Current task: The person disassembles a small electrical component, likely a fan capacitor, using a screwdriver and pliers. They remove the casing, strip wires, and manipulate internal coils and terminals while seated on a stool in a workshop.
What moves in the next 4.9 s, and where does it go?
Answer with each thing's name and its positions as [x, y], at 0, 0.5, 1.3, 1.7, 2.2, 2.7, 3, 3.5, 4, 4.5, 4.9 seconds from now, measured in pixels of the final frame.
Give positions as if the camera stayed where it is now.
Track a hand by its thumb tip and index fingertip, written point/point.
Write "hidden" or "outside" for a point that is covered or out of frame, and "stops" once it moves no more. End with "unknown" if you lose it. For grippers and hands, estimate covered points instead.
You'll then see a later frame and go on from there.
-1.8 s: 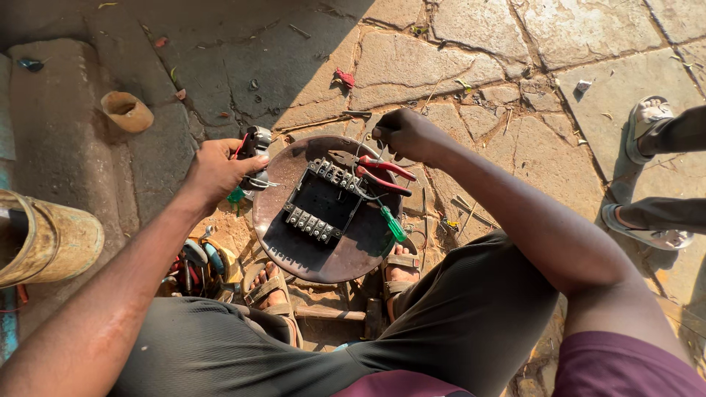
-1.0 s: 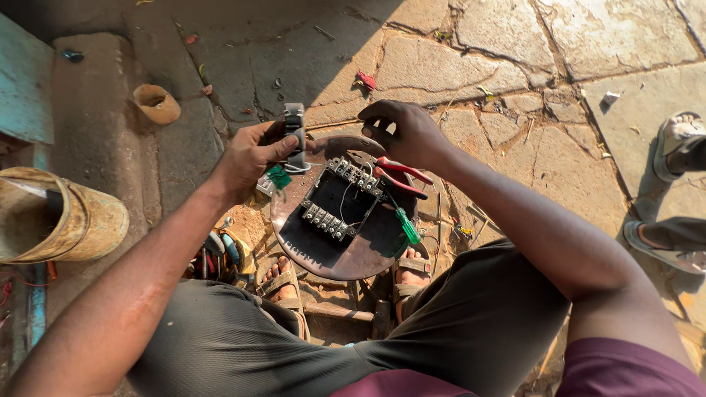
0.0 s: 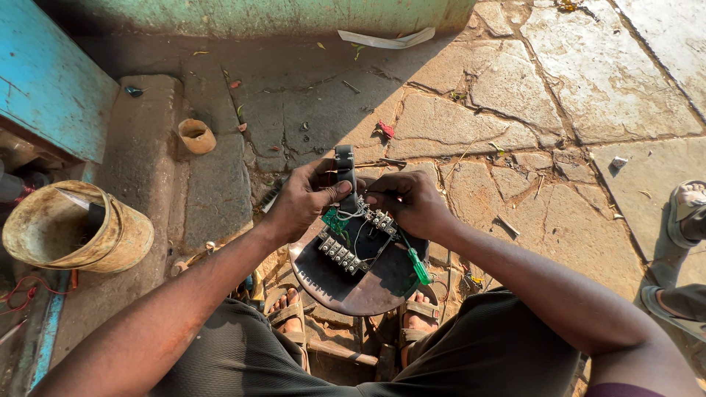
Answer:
black three-ring coil block with small green circuit board: [346, 179] [345, 167] [332, 168] [336, 173] [340, 180] [343, 187] [324, 181] [307, 172] [289, 164] [294, 162] [298, 159]
red-handled pliers: [410, 222] [410, 222] [410, 222] [410, 222] [410, 222] [410, 222] [410, 222] [398, 209] [403, 175] [367, 207] [367, 192]
thin white wire: [355, 207] [356, 202] [351, 189] [355, 193] [357, 206] [348, 209] [345, 204] [332, 190] [313, 186] [314, 182] [319, 179]
left hand: [349, 188]/[351, 179] [353, 175]/[343, 165] [353, 170]/[343, 178] [353, 165]/[337, 173] [361, 185]/[339, 183] [351, 187]/[351, 189] [342, 184]/[331, 184] [327, 171]/[315, 183] [310, 168]/[295, 172] [310, 158]/[295, 171] [317, 157]/[299, 165]
right hand: [369, 200]/[367, 196] [367, 185]/[367, 173] [361, 200]/[364, 193] [365, 205]/[368, 199] [359, 212]/[361, 199] [361, 215]/[355, 197] [366, 199]/[369, 185] [393, 226]/[407, 209] [416, 198]/[423, 180] [401, 223]/[393, 217] [394, 214]/[381, 194]

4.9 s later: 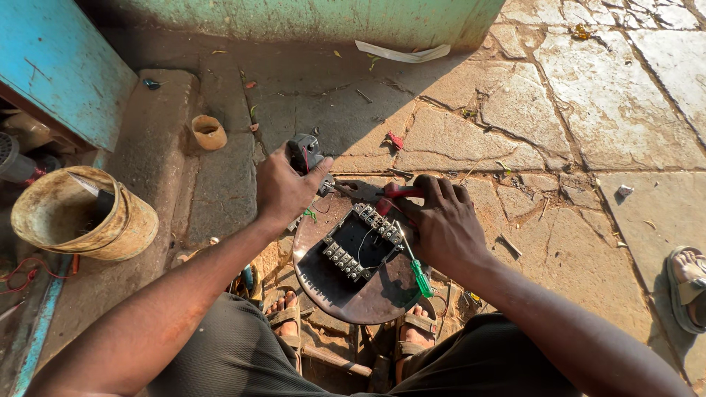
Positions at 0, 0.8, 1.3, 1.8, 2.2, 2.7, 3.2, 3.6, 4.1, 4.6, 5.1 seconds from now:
black three-ring coil block with small green circuit board: [311, 162] [320, 167] [314, 178] [310, 176] [305, 162] [330, 218] [336, 234] [358, 203] [347, 190] [302, 148] [308, 147]
red-handled pliers: [385, 197] [384, 207] [388, 215] [395, 209] [392, 205] [403, 177] [380, 193] [403, 173] [413, 172] [384, 212] [382, 211]
thin white wire: [330, 183] [335, 192] [335, 199] [337, 197] [331, 180] [365, 234] [365, 262] [376, 236] [365, 222] [331, 165] [336, 167]
left hand: [329, 161]/[311, 168] [336, 170]/[316, 173] [327, 179]/[298, 191] [327, 174]/[315, 175] [322, 172]/[312, 157] [332, 241]/[344, 213] [335, 256]/[352, 225] [356, 205]/[361, 187] [350, 186]/[341, 171] [309, 152]/[288, 129] [313, 158]/[292, 124]
right hand: [402, 223]/[390, 202] [407, 230]/[408, 215] [412, 242]/[412, 228] [424, 238]/[407, 216] [413, 233]/[397, 211] [387, 219]/[382, 211] [367, 244]/[364, 234] [380, 216]/[392, 213] [402, 212]/[399, 204] [425, 271]/[374, 239] [423, 266]/[381, 238]

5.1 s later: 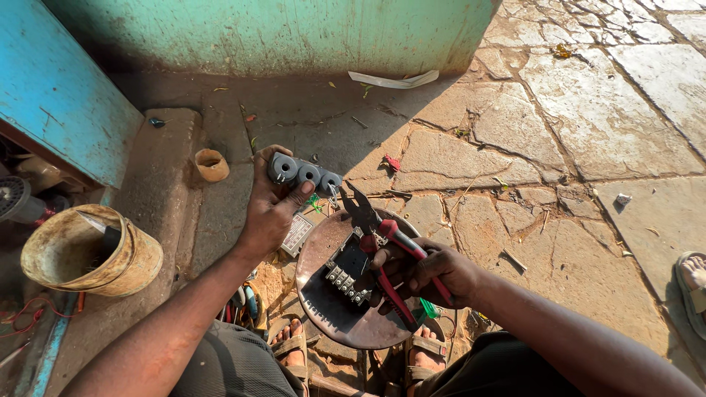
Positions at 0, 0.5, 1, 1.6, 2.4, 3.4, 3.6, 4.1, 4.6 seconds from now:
black three-ring coil block with small green circuit board: [306, 175] [308, 172] [309, 174] [304, 177] [304, 187] [304, 191] [304, 192] [304, 196] [309, 209]
red-handled pliers: [381, 233] [380, 230] [380, 227] [393, 219] [389, 225] [388, 221] [386, 222] [389, 223] [422, 233]
thin white wire: [333, 193] [335, 186] [336, 182] [329, 199] [335, 211] [332, 212] [331, 212] [332, 215] [335, 230]
left hand: [311, 185]/[290, 154] [316, 185]/[291, 153] [321, 189]/[292, 157] [313, 182]/[292, 163] [320, 184]/[290, 168] [311, 179]/[293, 181] [313, 181]/[293, 182] [313, 184]/[292, 184] [323, 202]/[302, 195]
right hand: [424, 285]/[381, 259] [419, 284]/[381, 261] [419, 281]/[388, 261] [417, 262]/[407, 233] [420, 265]/[408, 235] [409, 260]/[398, 249] [402, 258]/[387, 244] [404, 253]/[396, 246] [414, 251]/[422, 244]

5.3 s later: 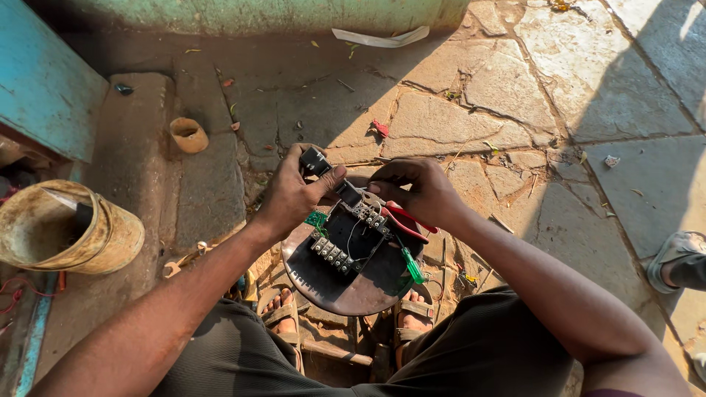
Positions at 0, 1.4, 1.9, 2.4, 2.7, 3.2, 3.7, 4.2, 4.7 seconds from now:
black three-ring coil block with small green circuit board: [331, 178] [348, 187] [351, 193] [338, 166] [349, 176] [349, 185] [344, 181] [347, 190] [346, 187]
thin white wire: [359, 202] [371, 218] [376, 225] [372, 179] [375, 179] [367, 185] [357, 180] [360, 186] [383, 187]
left hand: [343, 170]/[327, 162] [358, 174]/[342, 172] [358, 178]/[348, 174] [345, 156]/[324, 155] [364, 190]/[343, 169] [344, 196]/[335, 187] [359, 188]/[335, 191] [325, 196]/[323, 191] [322, 193]/[332, 176]
right hand: [373, 190]/[373, 185] [380, 190]/[375, 183] [376, 203]/[376, 198] [379, 188]/[380, 185] [382, 176]/[377, 178] [373, 178]/[377, 191] [371, 182]/[363, 191] [369, 184]/[377, 202] [388, 173]/[383, 187]

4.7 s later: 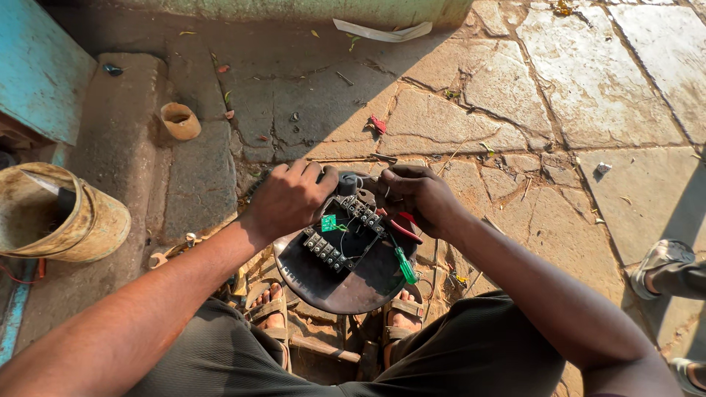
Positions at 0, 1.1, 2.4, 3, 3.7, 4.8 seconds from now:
black three-ring coil block with small green circuit board: [343, 184] [357, 215] [332, 181] [326, 178] [328, 184] [334, 177]
thin white wire: [381, 186] [367, 185] [346, 176] [330, 158] [333, 171] [352, 177]
left hand: [318, 190]/[328, 172] [344, 215]/[339, 212] [337, 188]/[323, 184] [330, 186]/[318, 183] [339, 193]/[320, 187] [310, 187]/[315, 176]
right hand: [387, 173]/[381, 186] [374, 178]/[374, 181] [353, 202]/[372, 214] [354, 198]/[363, 196] [344, 193]/[342, 183] [366, 179]/[372, 196]

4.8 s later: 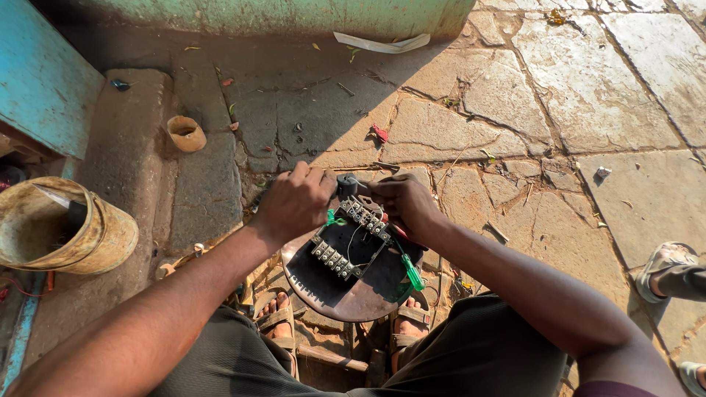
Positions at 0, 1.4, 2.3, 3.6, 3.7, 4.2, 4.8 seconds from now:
black three-ring coil block with small green circuit board: [341, 185] [349, 233] [309, 200] [342, 186] [341, 182] [340, 187] [337, 189]
thin white wire: [359, 185] [380, 194] [373, 191] hidden hidden hidden hidden
left hand: [318, 195]/[322, 185] [345, 234]/[336, 229] [311, 209]/[297, 206] [336, 178]/[349, 186] [340, 177]/[348, 181] [342, 190]/[354, 194] [342, 191]/[346, 199]
right hand: [372, 187]/[379, 203] [392, 177]/[387, 175] [393, 187]/[394, 193] [368, 224]/[374, 191] [364, 233]/[371, 206] [363, 237]/[366, 211] [367, 237]/[361, 218]

